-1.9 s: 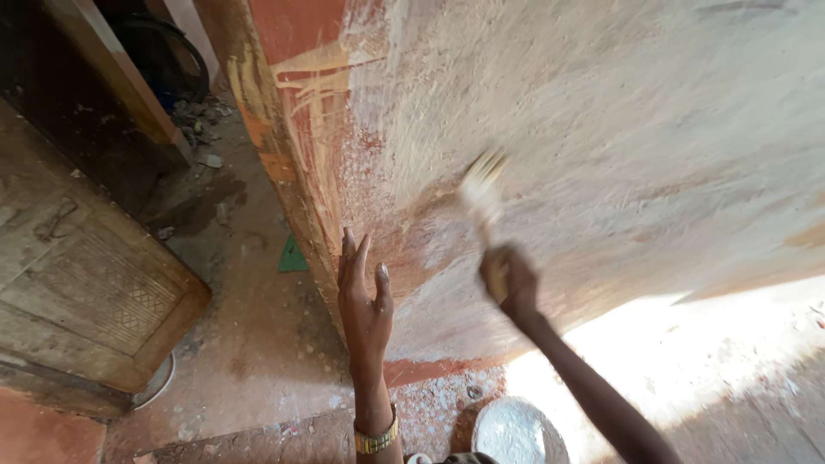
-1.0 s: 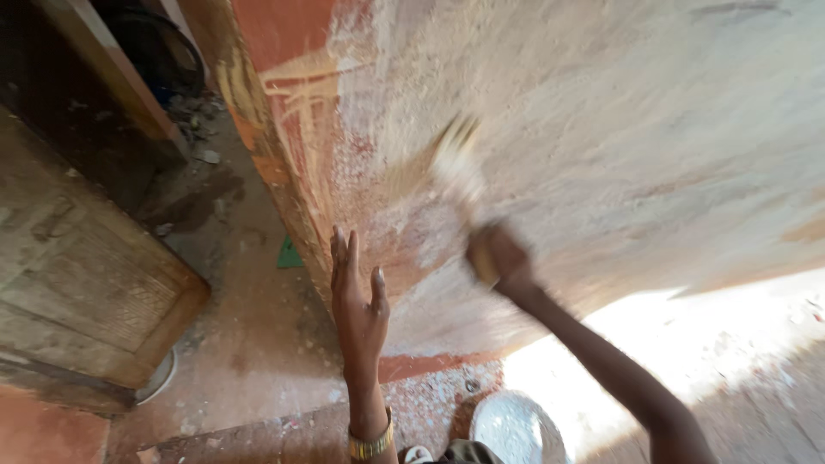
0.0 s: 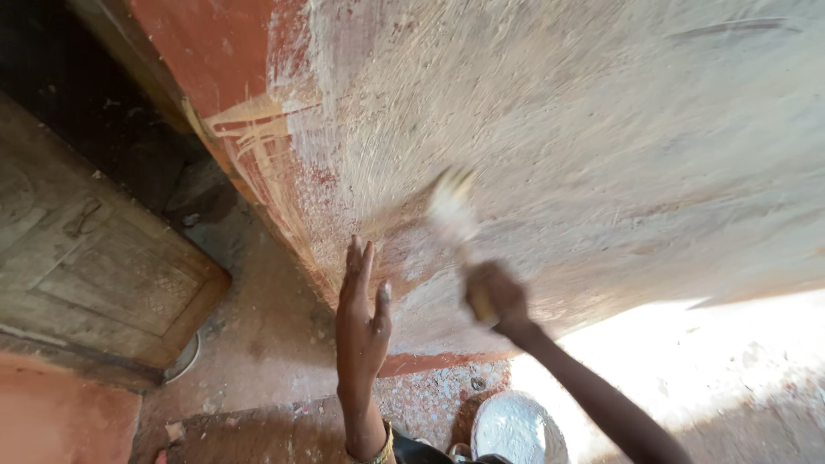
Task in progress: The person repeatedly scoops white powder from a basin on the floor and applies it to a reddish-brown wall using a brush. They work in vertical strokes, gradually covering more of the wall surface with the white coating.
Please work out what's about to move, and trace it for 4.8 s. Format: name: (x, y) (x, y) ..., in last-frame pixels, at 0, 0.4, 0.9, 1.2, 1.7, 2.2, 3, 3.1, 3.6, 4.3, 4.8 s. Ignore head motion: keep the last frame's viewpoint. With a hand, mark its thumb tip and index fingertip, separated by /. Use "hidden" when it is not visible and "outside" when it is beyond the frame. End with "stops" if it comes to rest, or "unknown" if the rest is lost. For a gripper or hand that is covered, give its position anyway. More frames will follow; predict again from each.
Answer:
wooden-handled paint brush: (462, 245) (491, 206) (444, 176) (364, 299) (500, 90) (362, 302) (440, 241) (396, 276) (643, 193) (425, 293) (624, 195)
left hand: (384, 280)/(367, 241) (362, 263)/(338, 221) (313, 252)/(283, 206) (319, 248)/(284, 202) (304, 254)/(276, 209) (279, 251)/(245, 218) (311, 251)/(283, 208) (316, 245)/(287, 201) (377, 254)/(368, 217) (389, 255)/(389, 219) (385, 237)/(389, 207)
right hand: (468, 278)/(469, 276) (517, 241)/(515, 229) (459, 241)/(455, 218) (376, 322)/(374, 313) (524, 148)/(522, 146) (379, 329)/(372, 328) (449, 287)/(445, 272) (407, 306)/(402, 303) (680, 233)/(662, 242) (449, 312)/(442, 310) (618, 255)/(607, 255)

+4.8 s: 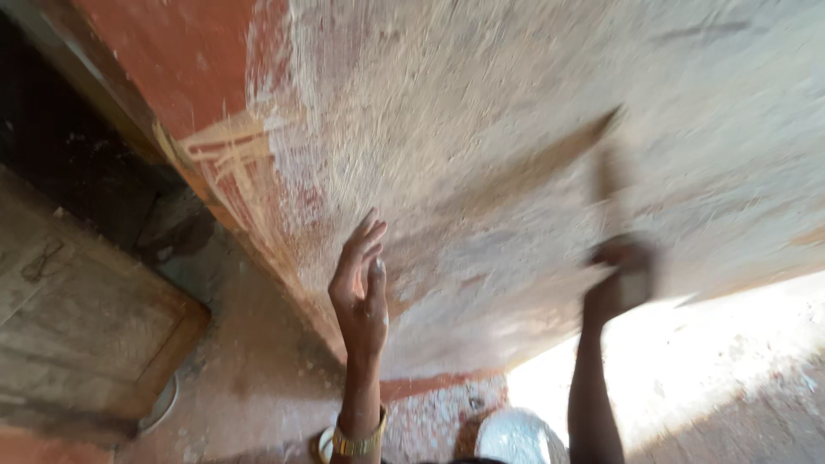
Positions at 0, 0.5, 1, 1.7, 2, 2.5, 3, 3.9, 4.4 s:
wooden-handled paint brush: (611, 200) (475, 294) (545, 208) (614, 167) (430, 241) (487, 230) (386, 269) (450, 271) (616, 212)
left hand: (377, 258)/(378, 226) (379, 270)/(387, 239) (361, 278)/(359, 245) (321, 275)/(315, 242) (294, 287)/(282, 250) (285, 299)/(279, 265) (298, 295)/(299, 257) (354, 274)/(362, 244) (343, 280)/(357, 251)
right hand: (611, 260)/(600, 261) (497, 331)/(485, 322) (546, 256)/(540, 254) (631, 235)/(610, 231) (437, 291)/(434, 274) (514, 266)/(498, 263) (400, 308)/(398, 302) (456, 302)/(458, 302) (644, 240)/(628, 238)

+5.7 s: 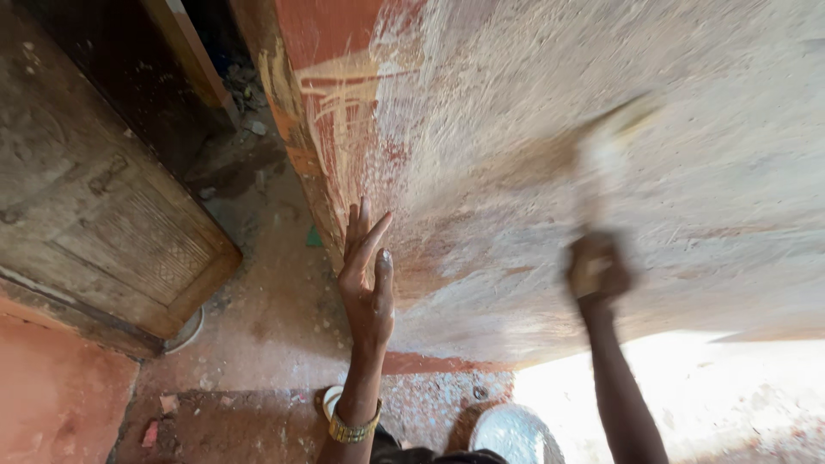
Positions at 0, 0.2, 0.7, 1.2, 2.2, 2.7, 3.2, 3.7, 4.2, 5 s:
wooden-handled paint brush: (594, 193) (472, 266) (763, 150) (713, 147) (559, 206) (675, 204) (455, 263) (765, 175) (460, 283) (622, 448)
left hand: (386, 251)/(387, 216) (385, 251)/(385, 217) (383, 252)/(383, 217) (396, 254)/(397, 221) (425, 240)/(411, 193) (425, 243)/(415, 196) (404, 240)/(396, 198) (396, 256)/(391, 213) (416, 302)/(406, 256) (457, 328)/(446, 285)
right hand: (573, 247)/(575, 241) (482, 295)/(483, 294) (776, 194)/(773, 184) (697, 206)/(696, 217) (569, 253)/(590, 240) (664, 243)/(680, 231) (473, 296)/(482, 297) (763, 228)/(760, 239) (487, 297)/(489, 285) outside

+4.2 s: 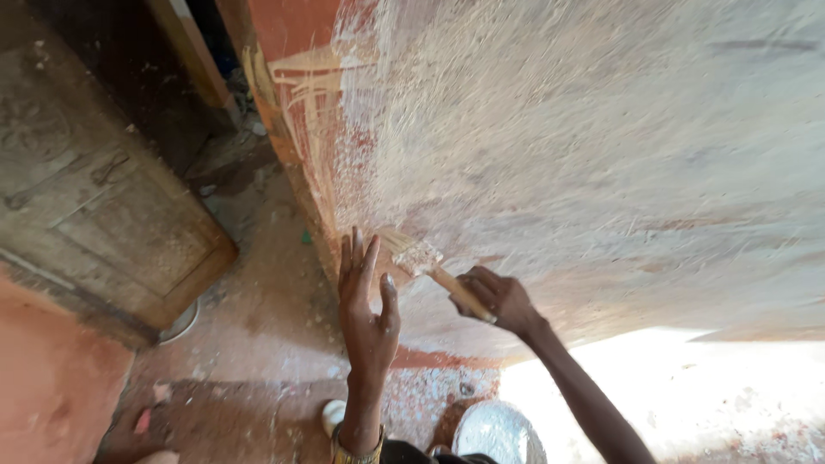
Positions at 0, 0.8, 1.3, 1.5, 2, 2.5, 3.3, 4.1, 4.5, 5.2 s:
wooden-handled paint brush: (436, 272) (588, 433) outside outside outside outside outside outside outside (493, 283)
left hand: (383, 279)/(374, 237) (422, 305)/(412, 266) (489, 441)/(483, 396) outside/(504, 418) outside/(536, 445) outside/(529, 450) outside/(511, 446) (489, 456)/(477, 439) (471, 448)/(476, 444) (424, 318)/(427, 303)
right hand: (461, 286)/(463, 274) outside outside outside outside outside outside outside outside (520, 331)/(506, 327)

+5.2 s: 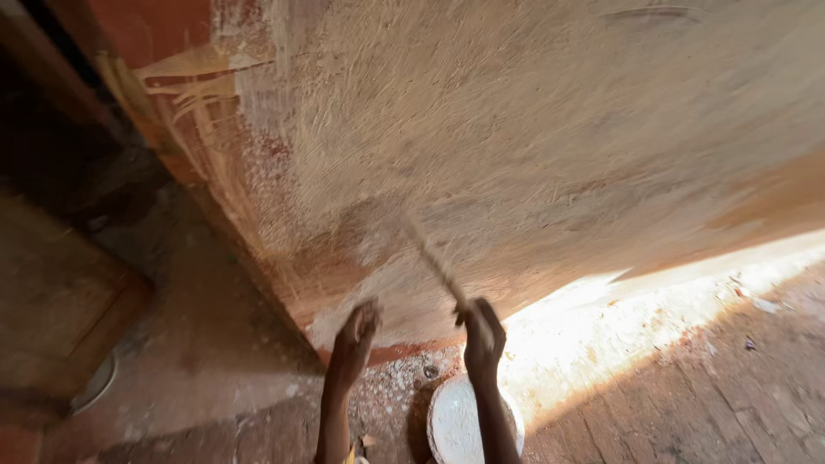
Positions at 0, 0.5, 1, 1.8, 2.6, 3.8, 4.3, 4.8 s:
wooden-handled paint brush: (438, 268) (546, 227) (381, 290) (385, 270) (388, 261) (578, 234) (405, 258) (488, 215)
left hand: (376, 318)/(376, 301) (373, 281)/(369, 260) (325, 285)/(333, 268) (294, 263)/(297, 245) (298, 263)/(285, 233) (271, 280)/(267, 240) (246, 284)/(251, 244) (214, 294)/(219, 257)
right hand: (472, 310)/(459, 309) (565, 269)/(548, 266) (406, 310)/(406, 305) (416, 292)/(412, 290) (410, 289)/(401, 290) (564, 258)/(564, 248) (427, 299)/(416, 296) (484, 260)/(485, 244)

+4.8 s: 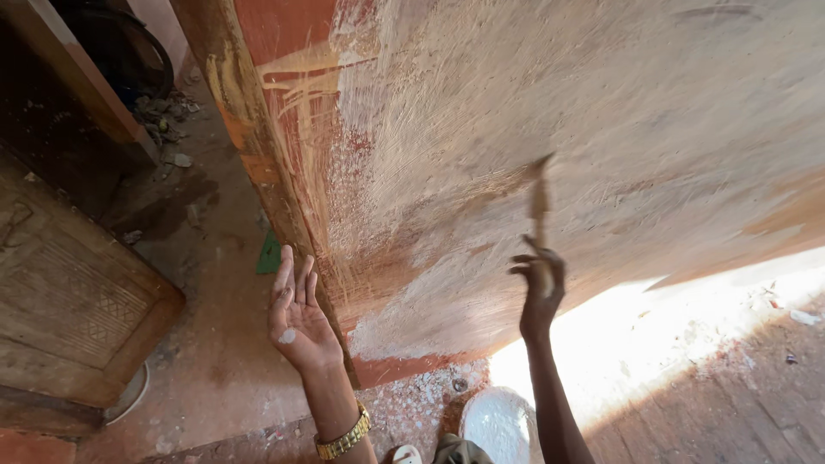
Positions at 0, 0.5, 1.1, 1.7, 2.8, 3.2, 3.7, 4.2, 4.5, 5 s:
wooden-handled paint brush: (540, 217) (561, 234) (434, 246) (474, 250) (512, 251) (544, 215) (605, 197) (420, 271) (610, 219) (463, 253)
left hand: (281, 293)/(283, 258) (284, 294)/(285, 263) (344, 274)/(323, 249) (366, 261)/(334, 234) (378, 257)/(360, 226) (376, 258)/(359, 227) (363, 259)/(346, 229) (375, 271)/(379, 249) (399, 284)/(421, 255) (421, 252)/(405, 221)
right hand: (537, 261)/(537, 245) (559, 265)/(567, 251) (469, 278)/(465, 270) (489, 280)/(487, 277) (530, 280)/(530, 270) (546, 252)/(544, 246) (600, 235)/(607, 227) (446, 294)/(446, 289) (598, 256)/(606, 246) (497, 277)/(492, 269)

